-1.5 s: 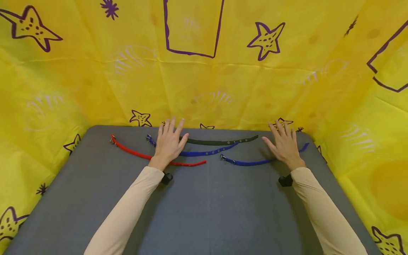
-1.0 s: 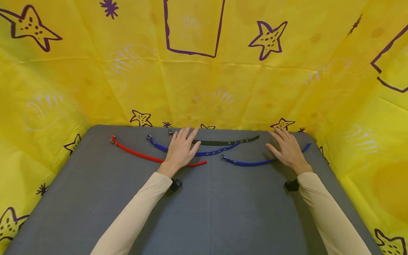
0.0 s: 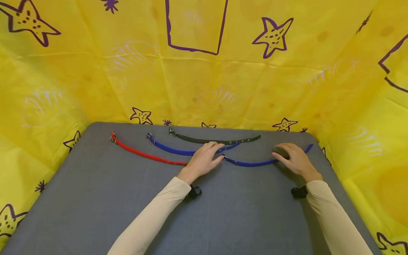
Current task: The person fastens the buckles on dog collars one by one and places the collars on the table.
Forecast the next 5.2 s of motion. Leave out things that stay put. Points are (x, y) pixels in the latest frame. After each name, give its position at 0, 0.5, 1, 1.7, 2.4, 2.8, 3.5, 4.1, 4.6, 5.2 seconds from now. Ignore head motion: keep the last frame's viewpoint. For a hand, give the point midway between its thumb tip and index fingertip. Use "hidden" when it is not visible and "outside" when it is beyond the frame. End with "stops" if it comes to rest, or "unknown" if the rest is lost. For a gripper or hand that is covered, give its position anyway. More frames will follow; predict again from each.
blue dog collar with metal buckle: (266, 162) (266, 162) (264, 163) (262, 159) (247, 160) (238, 161) (226, 171) (221, 175) stops
left hand: (222, 152) (226, 157) (225, 163) (220, 161) (203, 158) (191, 154) (180, 155) (173, 156) (172, 158) (177, 157)
right hand: (274, 152) (275, 159) (275, 161) (273, 157) (261, 159) (249, 162) (237, 172) (234, 175) (263, 170) (262, 160)

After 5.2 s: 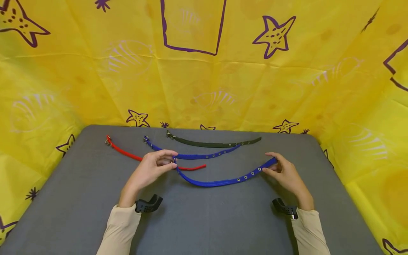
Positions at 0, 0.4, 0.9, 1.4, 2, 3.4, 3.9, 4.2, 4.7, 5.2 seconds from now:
left hand: (175, 162) (177, 160) (180, 161) (188, 161) (196, 165) (207, 173) (206, 174) (208, 174) (207, 174) (210, 176)
right hand: (263, 164) (253, 163) (245, 164) (237, 168) (227, 175) (220, 178) (221, 178) (223, 178) (224, 177) (221, 179)

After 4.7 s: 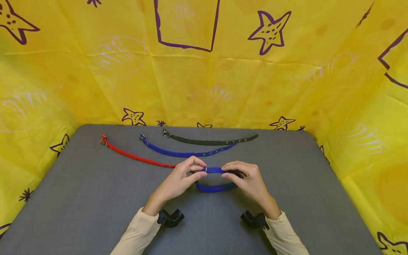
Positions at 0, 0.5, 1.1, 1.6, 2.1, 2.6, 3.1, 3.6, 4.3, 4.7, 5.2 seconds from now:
right hand: (221, 175) (217, 177) (217, 176) (216, 178) (215, 177) (219, 173) (216, 174) (212, 177) (213, 177) (210, 176) (214, 179)

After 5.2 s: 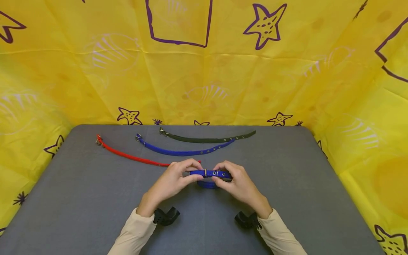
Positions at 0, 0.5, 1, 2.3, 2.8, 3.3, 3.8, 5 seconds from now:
left hand: (200, 176) (190, 173) (185, 171) (200, 180) stops

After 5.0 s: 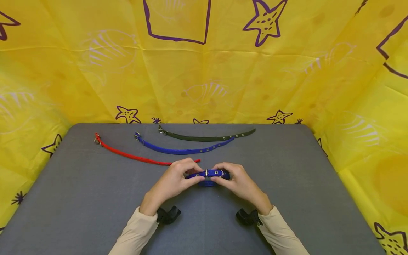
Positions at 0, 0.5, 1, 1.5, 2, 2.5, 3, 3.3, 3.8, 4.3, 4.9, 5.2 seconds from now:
blue dog collar with metal buckle: (207, 183) (206, 183) (207, 183) (206, 183) (208, 182) (211, 183) (207, 188) (205, 189) (202, 190) stops
left hand: (201, 178) (202, 176) (193, 176) (197, 172) (203, 173) (207, 175) (207, 173) (208, 174) (207, 174) stops
right hand: (210, 177) (210, 176) (212, 174) (212, 173) (211, 174) (211, 171) (213, 168) (214, 169) (217, 173) (213, 173) stops

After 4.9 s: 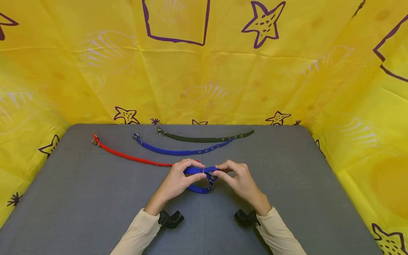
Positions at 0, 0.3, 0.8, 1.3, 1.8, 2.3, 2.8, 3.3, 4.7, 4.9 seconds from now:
blue dog collar with metal buckle: (200, 190) (200, 190) (201, 191) (202, 190) (205, 193) (208, 195) (211, 193) (210, 193) (238, 186) (244, 183)
left hand: (202, 174) (202, 176) (204, 177) (199, 172) (199, 174) (193, 175) (191, 176) (191, 178) (177, 167) (173, 168)
right hand: (213, 174) (212, 175) (209, 178) (208, 173) (211, 169) (212, 167) (213, 169) (216, 167) (242, 161) (248, 159)

